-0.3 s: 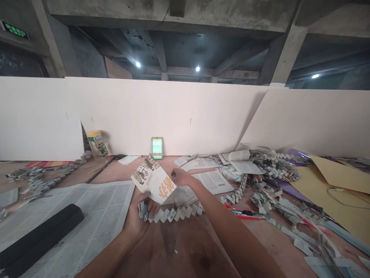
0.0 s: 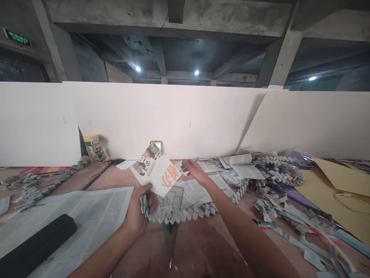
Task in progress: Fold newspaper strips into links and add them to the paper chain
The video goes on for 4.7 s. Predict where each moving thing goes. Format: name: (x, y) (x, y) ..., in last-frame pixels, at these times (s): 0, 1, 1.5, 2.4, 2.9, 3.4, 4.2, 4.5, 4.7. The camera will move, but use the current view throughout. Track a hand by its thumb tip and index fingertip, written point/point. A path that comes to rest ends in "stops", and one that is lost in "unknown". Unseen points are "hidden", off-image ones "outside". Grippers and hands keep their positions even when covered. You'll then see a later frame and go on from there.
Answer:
zigzag folded paper chain: (184, 215) (191, 193) stops
newspaper piece with orange characters: (156, 170) (184, 153) (180, 150) (184, 158) (186, 167) stops
left hand: (151, 184)/(146, 201) (181, 154)/(183, 154) (175, 150)/(179, 147) (183, 155)/(185, 156) unknown
right hand: (184, 160)/(181, 166) (191, 154)/(194, 157) (196, 153)/(194, 146) (188, 156)/(194, 161) (188, 153)/(189, 152) (189, 151)/(189, 158) (188, 152)/(189, 157) (189, 151)/(190, 157) (192, 150)/(191, 155)

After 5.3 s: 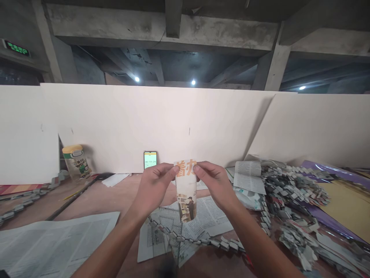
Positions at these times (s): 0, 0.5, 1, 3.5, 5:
newspaper piece with orange characters: (186, 190) (189, 186) (185, 181) (181, 160) (187, 185)
left hand: (181, 168)/(185, 169) (188, 177)/(179, 190) (184, 174)/(174, 189) (177, 170)/(175, 180) (182, 199)/(188, 202)
right hand: (194, 167)/(190, 173) (196, 166)/(194, 172) (194, 167)/(193, 176) (185, 182)/(191, 190) (196, 178)/(192, 181)

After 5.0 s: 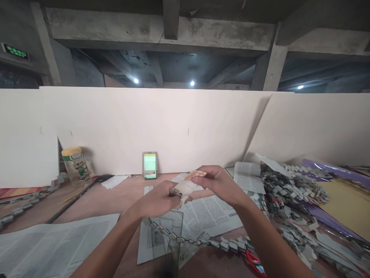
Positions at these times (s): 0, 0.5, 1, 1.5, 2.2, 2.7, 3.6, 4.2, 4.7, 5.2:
newspaper piece with orange characters: (186, 186) (187, 182) (186, 180) (189, 179) (186, 193) (188, 194) (185, 200) (160, 173) (183, 174) (186, 177)
left hand: (182, 200)/(188, 203) (183, 191)/(183, 195) (195, 188)/(189, 201) (198, 186)/(199, 192) (184, 174)/(185, 176) (185, 174)/(186, 177) (183, 173)/(187, 174) (149, 152)/(151, 155) (174, 172)/(180, 166) (177, 184)/(171, 196)
right hand: (195, 178)/(191, 182) (194, 172)/(188, 170) (192, 172)/(191, 176) (195, 166)/(198, 178) (189, 176)/(194, 186) (191, 175)/(189, 179) (185, 178)/(183, 185) (177, 200)/(179, 207) (186, 172)/(182, 175) (195, 169)/(197, 168)

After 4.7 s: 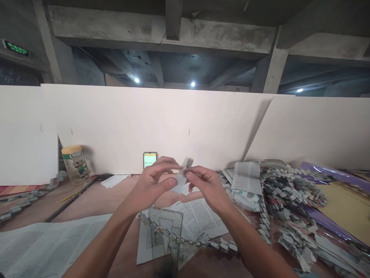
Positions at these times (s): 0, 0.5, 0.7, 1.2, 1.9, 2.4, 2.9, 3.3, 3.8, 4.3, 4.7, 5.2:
newspaper piece with orange characters: (184, 175) (187, 177) (184, 178) (179, 171) (173, 162) (174, 172) (189, 180) (189, 178) stops
left hand: (176, 173)/(182, 166) (178, 184)/(171, 196) (176, 182)/(175, 189) (169, 168)/(167, 176) (162, 158)/(169, 156) (179, 176)/(184, 180) (189, 191)/(196, 198) (195, 186)/(193, 196) (193, 183)/(190, 196) (192, 183)/(193, 198) stops
right hand: (187, 172)/(183, 175) (196, 170)/(198, 168) (197, 173)/(197, 174) (198, 171)/(198, 171) (194, 175)/(186, 174) (199, 170)/(193, 164) (197, 171)/(191, 175) (197, 169)/(194, 171) (193, 172)/(192, 176) (194, 173)/(193, 179) (193, 174)/(192, 180) (199, 169)/(198, 169)

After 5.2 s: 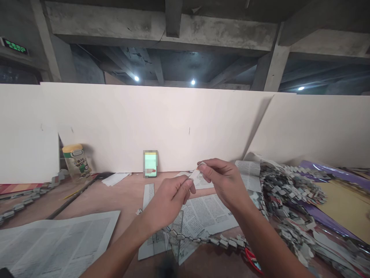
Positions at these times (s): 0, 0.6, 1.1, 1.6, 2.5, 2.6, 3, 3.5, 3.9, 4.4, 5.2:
newspaper piece with orange characters: (193, 175) (194, 174) (191, 169) (199, 175) (195, 229) (184, 248) (198, 277) outside outside outside (198, 272)
left hand: (192, 179)/(192, 197) (188, 180)/(189, 198) (183, 177)/(184, 194) (190, 183)/(188, 202) (184, 256)/outside outside outside outside outside outside outside
right hand: (199, 167)/(198, 167) (204, 166)/(212, 181) (260, 142)/(245, 149) (201, 171)/(204, 182) (266, 167)/(269, 179) (269, 186)/(261, 191) outside (223, 262)/outside outside outside outside

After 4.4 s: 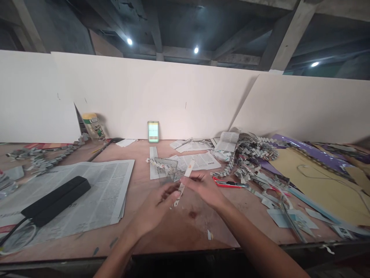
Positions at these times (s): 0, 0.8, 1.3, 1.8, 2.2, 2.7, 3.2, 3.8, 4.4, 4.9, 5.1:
newspaper piece with orange characters: (184, 183) (181, 168) (176, 175) (174, 191) (177, 184) (176, 176) (177, 176) (177, 176) (176, 176) (174, 172) (173, 172)
left hand: (178, 193)/(181, 198) (179, 176)/(180, 184) (178, 174)/(178, 175) (178, 180)/(178, 178) (182, 182)/(187, 178) (177, 179)/(177, 172) (172, 176)/(173, 179) (171, 177)/(174, 180) (172, 175)/(174, 179) (176, 174)/(177, 177) (179, 174)/(179, 182)
right hand: (183, 177)/(184, 186) (181, 167)/(182, 175) (179, 174)/(178, 176) (178, 180)/(179, 178) (185, 179)/(181, 180) (182, 175)/(180, 172) (183, 176)/(183, 174) (185, 176)/(184, 177) (184, 176)/(184, 179) (181, 175)/(183, 181) (180, 177)/(181, 181)

